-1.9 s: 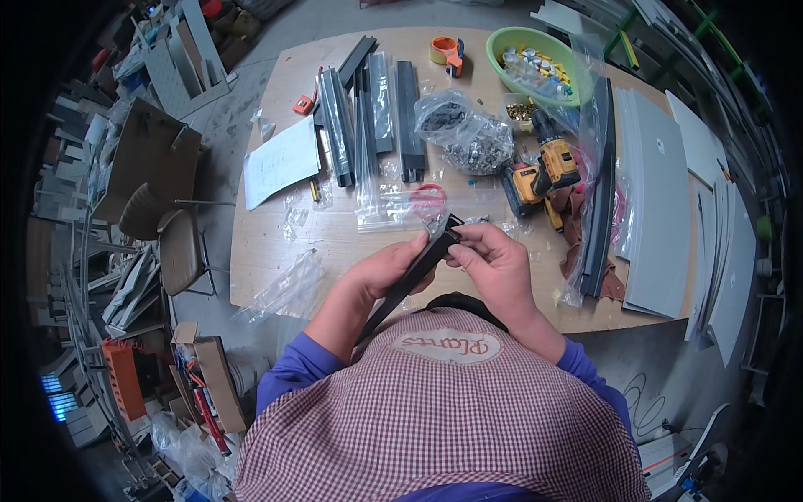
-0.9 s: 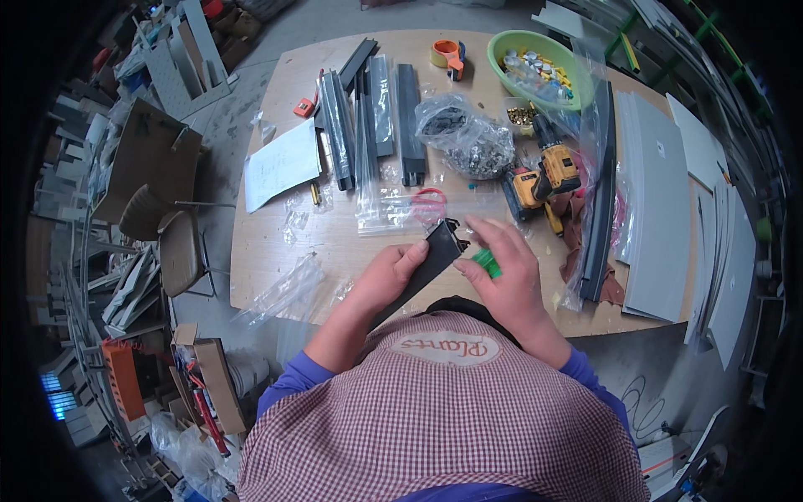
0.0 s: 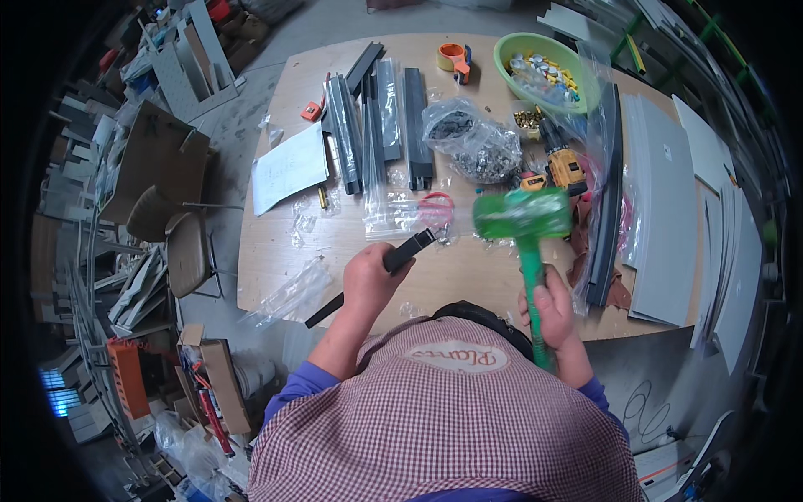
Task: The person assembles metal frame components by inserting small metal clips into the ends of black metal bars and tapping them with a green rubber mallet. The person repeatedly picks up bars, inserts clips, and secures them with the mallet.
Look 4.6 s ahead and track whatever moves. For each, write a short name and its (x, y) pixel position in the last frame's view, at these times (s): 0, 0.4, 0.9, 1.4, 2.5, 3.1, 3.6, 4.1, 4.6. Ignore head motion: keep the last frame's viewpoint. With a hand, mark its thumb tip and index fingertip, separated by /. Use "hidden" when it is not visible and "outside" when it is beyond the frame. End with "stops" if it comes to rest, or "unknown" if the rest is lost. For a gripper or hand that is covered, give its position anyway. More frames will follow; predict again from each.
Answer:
black metal bar: (376, 274) (363, 274) (358, 270) (359, 266) (372, 273) (359, 277) (355, 289) (386, 269) (625, 226)
green rubber mallet: (529, 251) (504, 254) (510, 253) (547, 242) (509, 254) (489, 264) (506, 285) (523, 299) (523, 299)
left hand: (411, 263)/(392, 257) (394, 265)/(383, 255) (395, 260)/(386, 249) (403, 257)/(387, 245) (418, 267)/(401, 253) (418, 267)/(400, 254) (403, 279)/(389, 266) (437, 291)/(418, 263) (408, 263)/(401, 260)
right hand: (524, 294)/(522, 280) (513, 294)/(501, 289) (535, 279)/(514, 280) (547, 283)/(534, 284) (534, 276)/(517, 286) (519, 282)/(504, 300) (515, 302)/(527, 295) (443, 306)/(451, 254) (604, 279)/(624, 274)

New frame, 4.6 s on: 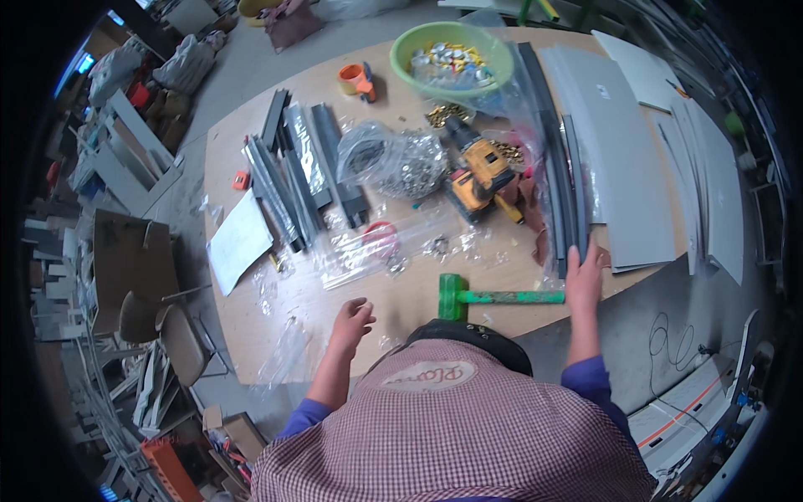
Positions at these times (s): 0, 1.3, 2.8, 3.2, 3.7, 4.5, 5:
black metal bar: (577, 188) (572, 216) stops
small metal clip: hidden (419, 260) (413, 284) (410, 282) hidden hidden hidden
left hand: (370, 302)/(365, 299) (407, 265)/(409, 261) (404, 282)/(405, 284) (400, 283)/(398, 278) (403, 288)/(403, 296) (384, 279)/(391, 283) (369, 280)/(376, 289)
right hand: (570, 251)/(592, 237) (424, 268)/(428, 263) (416, 284)/(424, 277) (418, 285)/(421, 278) (407, 299)/(412, 292) (396, 316)/(399, 314) (389, 331)/(396, 327)

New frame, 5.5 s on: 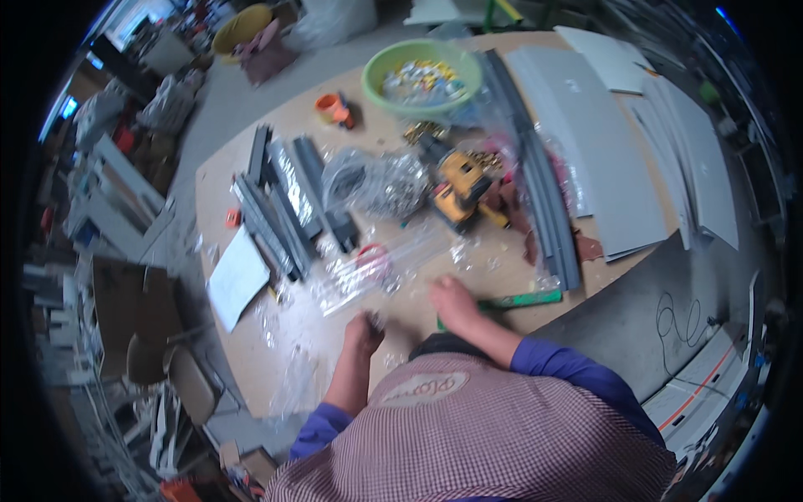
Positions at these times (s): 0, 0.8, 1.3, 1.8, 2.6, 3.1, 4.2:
black metal bar: (284, 220) (284, 220) (284, 220) (284, 220) (268, 230) (294, 274) (302, 293)
clear plastic sleeve: hidden (305, 249) (305, 249) (305, 249) (279, 263) (244, 390) (208, 313)
left hand: (361, 308)/(370, 311) (394, 312)/(393, 308) (356, 264)/(347, 261) (350, 234)/(346, 240) (285, 296)/(290, 293) (210, 434)/(211, 432) (315, 320)/(309, 313)
right hand: (431, 296)/(428, 290) (431, 284)/(426, 279) (435, 283)/(435, 279) (436, 283)/(435, 279) (437, 280)/(436, 277) (437, 280)/(436, 276) (434, 268)/(426, 263)

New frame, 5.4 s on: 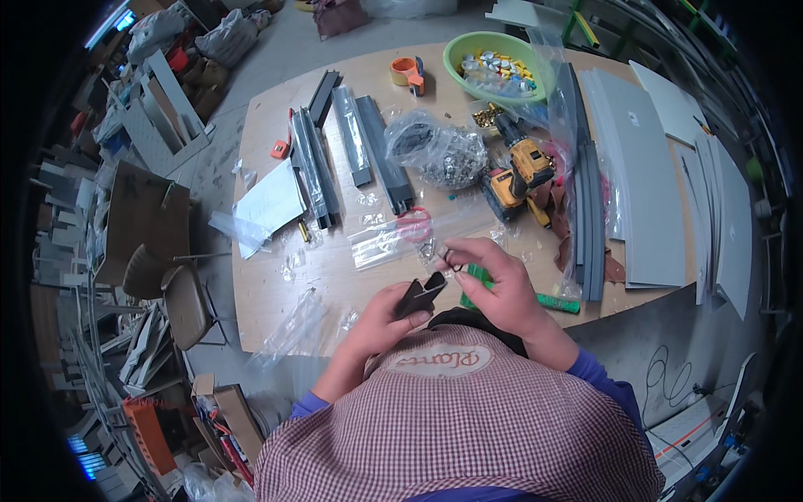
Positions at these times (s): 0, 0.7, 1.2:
black metal bar: (409, 305) (412, 302) (402, 284)
small metal clip: (449, 260) (440, 274) (432, 277)
left hand: (427, 317)/(429, 287) (432, 312)/(429, 294) (427, 284)/(414, 261)
right hand: (459, 277)/(446, 249) (456, 281)/(447, 255) (444, 292)/(445, 279)

